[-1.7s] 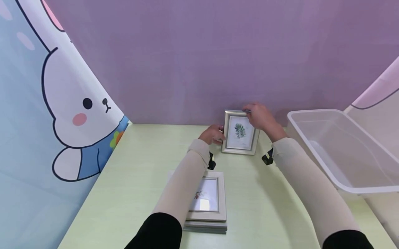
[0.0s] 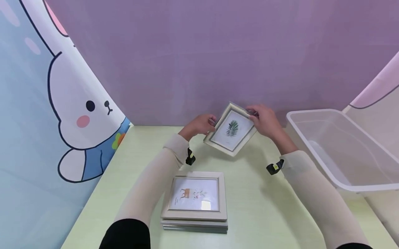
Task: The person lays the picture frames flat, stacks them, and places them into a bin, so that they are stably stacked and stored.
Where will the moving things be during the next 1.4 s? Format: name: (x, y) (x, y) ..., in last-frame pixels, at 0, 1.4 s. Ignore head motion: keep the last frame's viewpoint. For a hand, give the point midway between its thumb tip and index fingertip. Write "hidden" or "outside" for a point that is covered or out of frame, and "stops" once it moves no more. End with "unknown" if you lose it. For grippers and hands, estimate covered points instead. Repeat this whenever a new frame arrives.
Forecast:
picture frame with green leaf print: (232, 129) (210, 140)
left hand: (215, 127) (206, 126)
right hand: (248, 113) (232, 141)

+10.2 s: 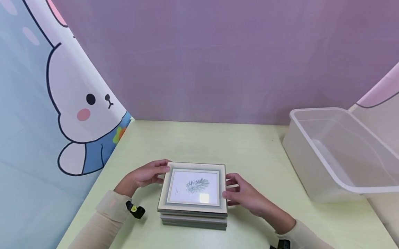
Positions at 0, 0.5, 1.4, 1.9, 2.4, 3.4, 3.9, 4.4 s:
translucent white plastic bin: (342, 153) (342, 153) (342, 153) (342, 153) (343, 149) (340, 148) (326, 141) (309, 139)
right hand: (221, 185) (222, 184) (259, 144) (290, 127) (306, 136) (308, 139) (295, 136) (283, 137)

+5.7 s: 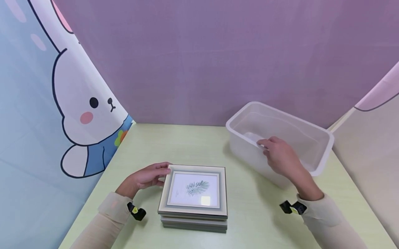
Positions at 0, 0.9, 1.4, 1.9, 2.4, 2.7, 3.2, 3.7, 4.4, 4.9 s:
translucent white plastic bin: (278, 143) (253, 138) (243, 136) (234, 135) (228, 136) (225, 135) stops
left hand: (172, 170) (173, 170) (173, 170) (173, 170) (172, 171) (172, 171) (172, 171) (172, 170) (167, 173) (166, 179)
right hand: (260, 148) (245, 147) (239, 146) (231, 146) (226, 148) (223, 147) (221, 148) (227, 163) (224, 178) (225, 188)

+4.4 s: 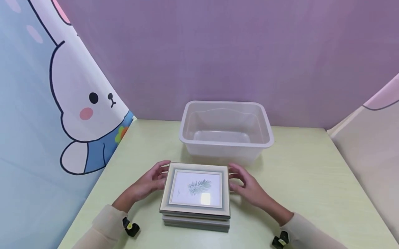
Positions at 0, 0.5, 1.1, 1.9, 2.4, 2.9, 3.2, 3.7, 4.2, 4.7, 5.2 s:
picture frame with green leaf print: (196, 188) (196, 188) (198, 189) (197, 188) (198, 186) (199, 186) (199, 186) (200, 184) (202, 177) (204, 170) (211, 151)
stack of cream picture frames: (196, 221) (196, 221) (196, 222) (196, 221) (197, 219) (197, 219) (197, 219) (199, 218) (201, 214) (203, 211) (212, 197)
left hand: (169, 171) (167, 176) (167, 183) (168, 183) (168, 182) (169, 182) (169, 182) (169, 181) (168, 174) (165, 166) (167, 147)
right hand: (227, 175) (228, 186) (228, 190) (227, 192) (228, 188) (228, 188) (228, 188) (231, 186) (235, 178) (242, 169) (254, 151)

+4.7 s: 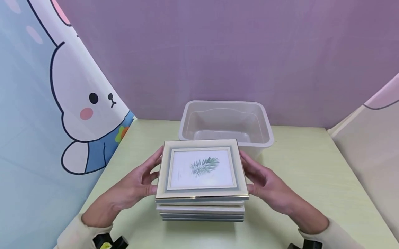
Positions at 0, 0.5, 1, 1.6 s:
picture frame with green leaf print: (202, 169) (209, 150) (226, 112) (230, 93)
stack of cream picture frames: (201, 210) (210, 196) (224, 156) (228, 127)
left hand: (163, 165) (165, 146) (182, 110) (195, 91)
right hand: (240, 168) (252, 150) (269, 110) (263, 92)

